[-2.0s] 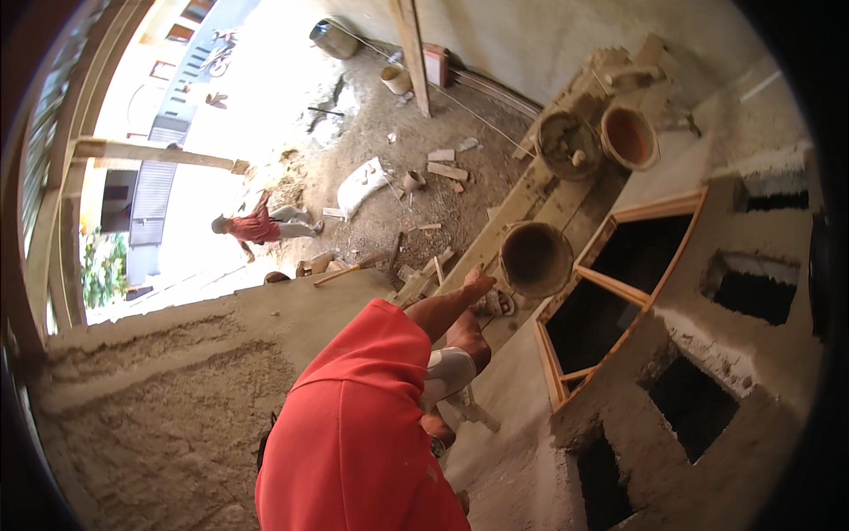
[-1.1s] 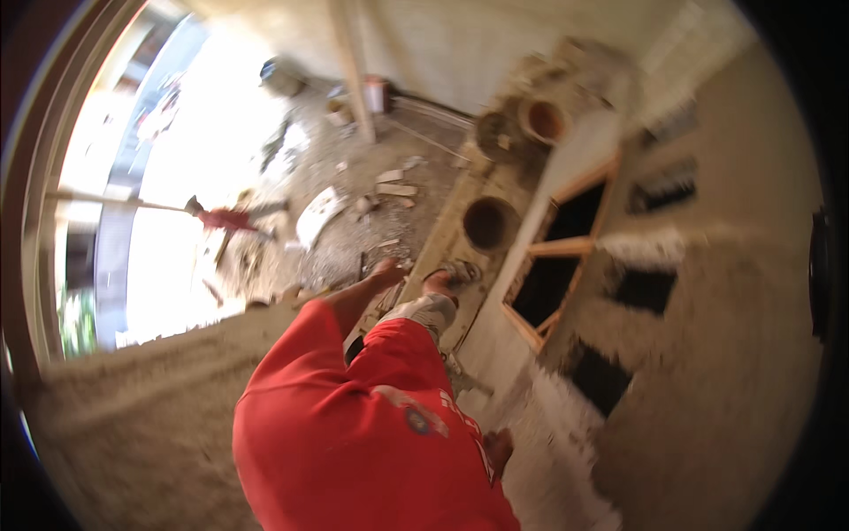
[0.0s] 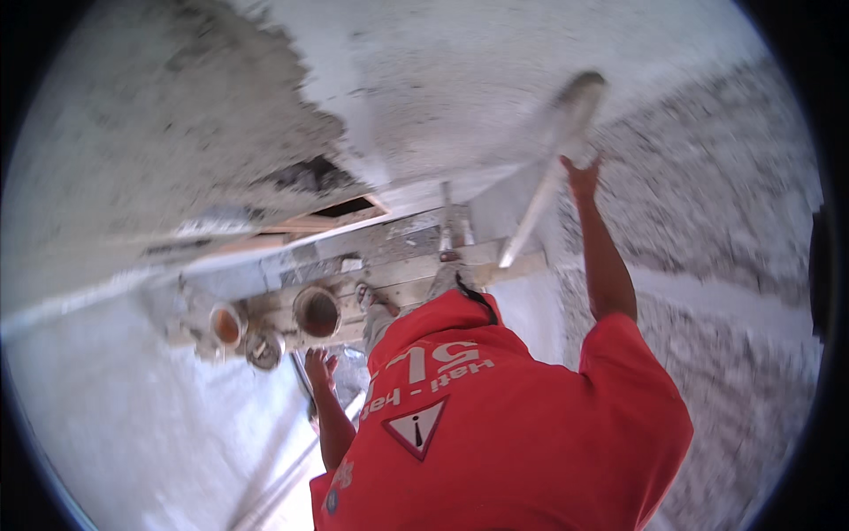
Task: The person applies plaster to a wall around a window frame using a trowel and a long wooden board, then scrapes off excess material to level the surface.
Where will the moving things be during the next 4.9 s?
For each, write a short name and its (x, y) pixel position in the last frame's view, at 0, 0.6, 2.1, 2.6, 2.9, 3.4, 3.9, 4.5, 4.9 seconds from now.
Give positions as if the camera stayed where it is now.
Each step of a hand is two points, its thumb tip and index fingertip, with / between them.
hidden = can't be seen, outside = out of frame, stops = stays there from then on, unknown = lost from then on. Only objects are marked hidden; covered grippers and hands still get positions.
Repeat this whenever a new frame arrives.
long wooden screed board: (553, 179) (537, 186) (293, 193) (286, 185) (281, 168) (273, 166) (233, 173) (259, 162) (224, 170)
left hand: (319, 350)/(312, 346) (336, 354)/(330, 351) (255, 209)/(255, 207) (216, 212)/(228, 204) (201, 196)/(224, 194) (201, 194)/(223, 194) (156, 213)/(169, 202) (184, 195)/(205, 192) (145, 217)/(158, 204)
right hand: (560, 157)/(600, 155) (537, 163)/(564, 143) (450, 145)/(448, 141) (435, 137)/(430, 136) (486, 102)/(474, 102) (512, 117)/(501, 84) (470, 116)/(447, 83) (514, 101)/(501, 67) (466, 100)/(436, 66)

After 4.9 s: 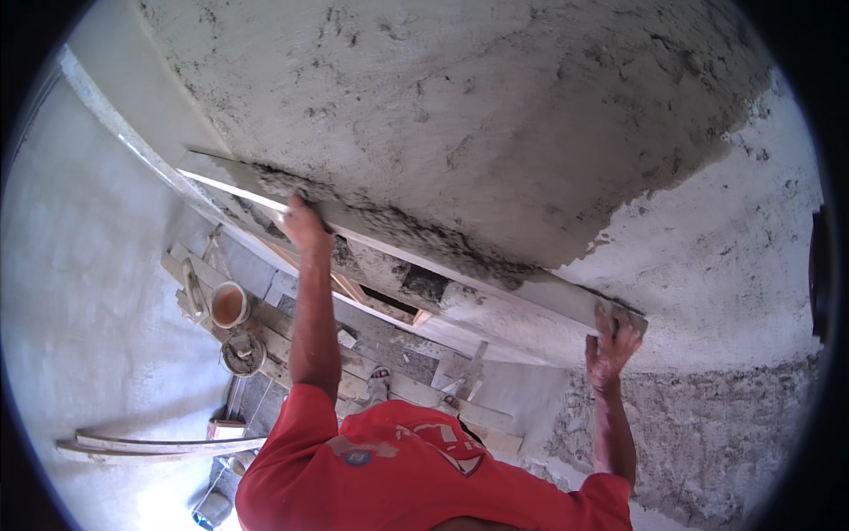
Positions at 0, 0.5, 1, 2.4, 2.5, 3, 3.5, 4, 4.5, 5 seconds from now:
long wooden screed board: (405, 243) (417, 242) (475, 253) (452, 369) (448, 364) (366, 383) (308, 365) (288, 376) (281, 393) (306, 388)
left hand: (290, 194)/(305, 194) (289, 182)/(303, 181) (339, 181)/(359, 184) (394, 355)/(408, 350) (388, 359)/(401, 355) (333, 365)/(344, 357) (312, 389)/(332, 366) (292, 384)/(306, 382) (297, 379)/(295, 373) (309, 368)/(317, 358)
right hand: (595, 334)/(600, 307) (606, 335)/(611, 303) (656, 342)/(672, 316) (709, 399)/(730, 375) (735, 371)/(741, 346) (590, 377)/(638, 275) (280, 389)/(275, 331) (251, 408)/(228, 353) (252, 411)/(227, 364) (235, 472)/(213, 382)

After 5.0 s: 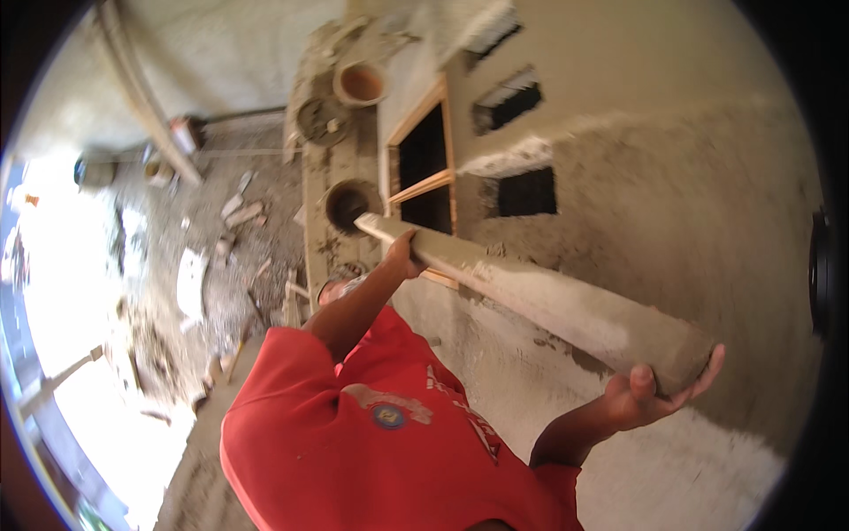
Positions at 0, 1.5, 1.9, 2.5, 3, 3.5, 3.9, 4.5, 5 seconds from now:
long wooden screed board: (491, 273) (663, 293) (702, 279) (686, 307) (734, 307) (754, 304) (746, 337) (777, 334) (810, 317)
left hand: (410, 224)/(423, 228) (678, 219)/(670, 215) (720, 146)/(703, 144) (705, 225)/(694, 227) (757, 160)/(746, 160) (770, 115)/(767, 125) (777, 205)/(764, 205) (801, 174)/(796, 180) unknown
right hand: (648, 362)/(717, 341) (609, 446)/(626, 448) (641, 425)/(672, 422) (623, 461)/(639, 463) (661, 450)/(690, 450) (690, 439)/(723, 433) (661, 482)/(690, 479) (699, 476)/(723, 475) (742, 462)/(762, 460)

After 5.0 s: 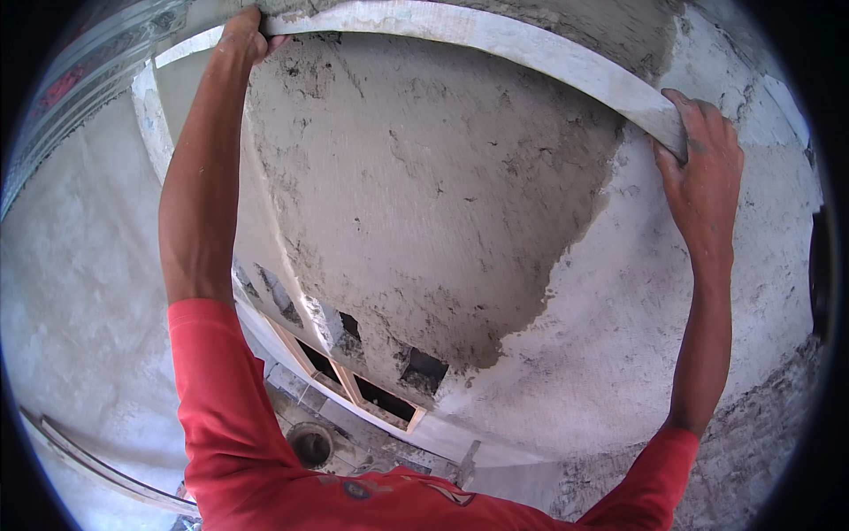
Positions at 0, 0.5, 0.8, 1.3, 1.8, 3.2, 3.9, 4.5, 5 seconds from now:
long wooden screed board: (431, 24) (439, 148) (446, 251) (399, 376) (380, 430) (300, 430) (413, 340) (413, 216) outside
left hand: (255, 6)/(273, 6) (314, 88)/(326, 96) (325, 184)/(336, 196) (323, 340)/(334, 346) (324, 413)/(339, 409) (306, 437)/(327, 435) (341, 304)/(352, 303) (337, 166)/(348, 177) outside
right hand: (673, 149)/(671, 96) (685, 283)/(695, 238) (682, 351)/(695, 310) (672, 381)/(666, 345) (629, 379)/(595, 361) (267, 420)/(222, 402) (646, 414)/(647, 387) (655, 353)/(670, 323) (737, 212)/(754, 166)

